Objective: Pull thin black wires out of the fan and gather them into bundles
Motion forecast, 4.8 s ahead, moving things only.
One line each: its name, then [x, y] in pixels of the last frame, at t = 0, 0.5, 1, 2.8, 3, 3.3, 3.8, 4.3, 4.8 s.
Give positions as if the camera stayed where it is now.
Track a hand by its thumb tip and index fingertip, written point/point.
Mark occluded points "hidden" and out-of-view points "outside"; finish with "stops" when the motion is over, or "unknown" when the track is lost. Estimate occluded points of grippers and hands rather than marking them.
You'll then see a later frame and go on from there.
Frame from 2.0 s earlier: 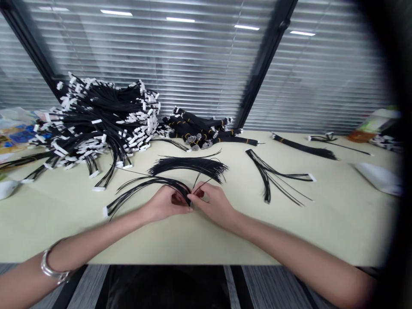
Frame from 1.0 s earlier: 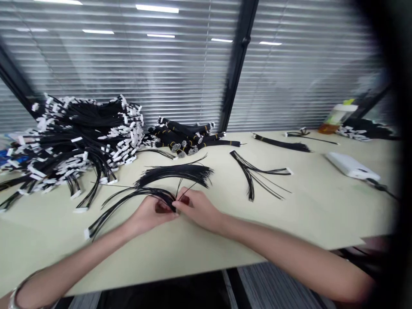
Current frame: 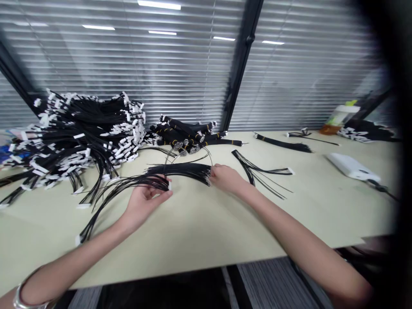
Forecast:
black wire harness with white connectors: [122, 184] [119, 184] [120, 187] [127, 194] stops
left hand: [172, 191]/[168, 182] [171, 188]/[168, 182] [171, 189]/[169, 184] [178, 201]/[177, 194] unknown
right hand: [213, 177]/[215, 179] [217, 173]/[214, 176] [226, 152]/[222, 150] [153, 127]/[155, 132] [144, 135]/[151, 140] [146, 129]/[151, 138] [154, 129]/[152, 132] [140, 133]/[142, 138] [142, 125]/[144, 132]

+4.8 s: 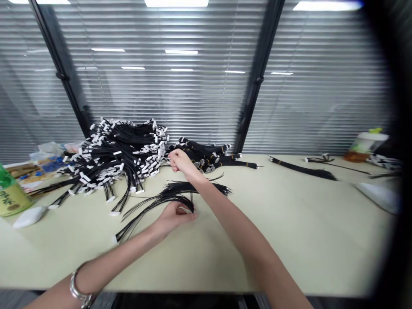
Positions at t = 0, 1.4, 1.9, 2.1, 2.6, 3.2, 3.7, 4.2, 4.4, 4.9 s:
thin black wire: hidden [229, 199] [231, 203] [233, 206] [237, 201] hidden hidden hidden hidden hidden
thin black wire: hidden hidden hidden hidden hidden hidden [231, 174] [225, 175] [219, 191] [222, 194]
left hand: [198, 214]/[195, 209] [199, 219]/[195, 209] [199, 221]/[196, 211] [199, 223]/[197, 215] [201, 224]/[198, 217] [190, 200]/[187, 192] [194, 206]/[191, 202] [199, 220]/[196, 212] [200, 224]/[198, 215] unknown
right hand: [173, 147]/[173, 153] [203, 204]/[201, 204] [200, 208]/[199, 208] [199, 210]/[197, 212] [203, 199]/[201, 204] [231, 196]/[233, 197] [252, 177]/[245, 174] [220, 184]/[217, 186] [203, 207]/[202, 210] [201, 210]/[201, 213]

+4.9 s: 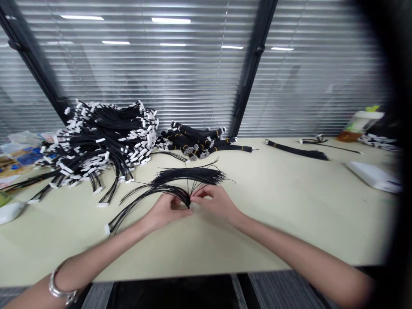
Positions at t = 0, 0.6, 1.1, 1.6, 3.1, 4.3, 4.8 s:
black wire harness with white connectors: [146, 192] [146, 192] hidden hidden [142, 188] [128, 187] [126, 187]
thin black wire: [216, 180] [221, 186] [223, 189] [222, 192] hidden hidden hidden
right hand: [193, 198]/[193, 201] [192, 199]/[192, 201] [192, 199]/[189, 200] [191, 202]/[188, 203] [218, 171]/[216, 173] [225, 178]/[219, 176] [216, 178]/[213, 181]

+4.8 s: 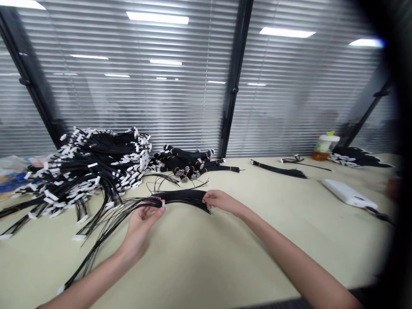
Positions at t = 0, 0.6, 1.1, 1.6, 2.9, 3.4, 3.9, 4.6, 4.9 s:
black wire harness with white connectors: [115, 215] [123, 217] [131, 223] [132, 224] [138, 221] [141, 219] [143, 218] [123, 211] [117, 212]
thin black wire: hidden [201, 185] [243, 226] [233, 251] [229, 241] [229, 244] [229, 220] hidden hidden
left hand: [164, 207]/[162, 200] [175, 218]/[171, 214] [181, 233]/[178, 224] [182, 234]/[179, 223] [184, 244]/[185, 233] [184, 248]/[184, 236] [185, 245]/[184, 233] [167, 214]/[167, 206] [162, 210]/[161, 200]
right hand: [206, 200]/[204, 203] [213, 184]/[213, 184] [188, 218]/[185, 219] [186, 221]/[184, 225] [186, 227]/[181, 234] [186, 230]/[180, 237] [185, 218]/[183, 223] [204, 197]/[202, 192] [207, 200]/[202, 193]

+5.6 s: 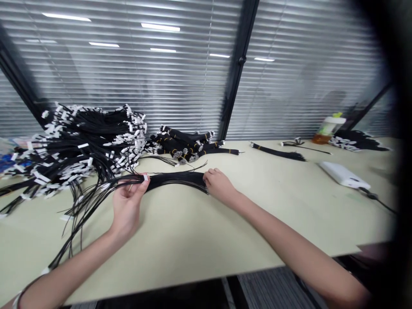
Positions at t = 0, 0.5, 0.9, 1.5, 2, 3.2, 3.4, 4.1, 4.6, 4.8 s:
black wire harness with white connectors: [97, 194] [97, 198] [116, 194] [132, 200] [132, 200] [141, 200] stops
thin black wire: hidden hidden [200, 167] [214, 188] [218, 194] [224, 201] [221, 198] [225, 202] [224, 205] [223, 202]
left hand: [148, 183]/[145, 176] [152, 185]/[149, 178] [168, 195]/[165, 189] [179, 216]/[178, 206] [180, 216]/[178, 208] [184, 231]/[181, 226] [184, 227]/[181, 222] [183, 228]/[184, 221] [183, 230]/[182, 226] [182, 227]/[181, 220]
right hand: [208, 181]/[203, 181] [201, 172]/[196, 171] [218, 159]/[216, 153] [181, 205]/[179, 199] [179, 209]/[182, 202] [188, 217]/[184, 220] [183, 216]/[183, 216] [186, 217]/[180, 217] [187, 218]/[182, 221] [184, 218]/[179, 218]

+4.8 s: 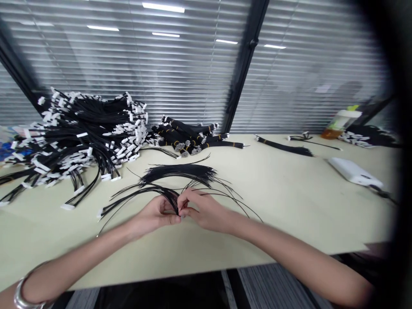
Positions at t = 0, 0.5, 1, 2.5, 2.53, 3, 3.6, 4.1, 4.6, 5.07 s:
black wire harness with white connectors: [140, 191] [140, 185] [133, 183] [132, 207] [132, 207] [146, 193] [203, 178] [198, 181] stops
left hand: [184, 220]/[182, 213] [180, 208]/[179, 186] [177, 200]/[172, 179] [175, 225]/[173, 228] [174, 224]/[173, 228] [179, 229]/[180, 227] [184, 201]/[177, 204] [175, 190]/[174, 198] [170, 190]/[171, 192] [168, 192]/[171, 189]
right hand: [185, 210]/[180, 211] [201, 169]/[198, 166] [210, 165]/[207, 176] [173, 213]/[169, 204] [173, 213]/[169, 206] [170, 199]/[184, 199] [220, 151]/[217, 163] [224, 165]/[218, 172] [220, 169]/[211, 176] [223, 167]/[214, 174]

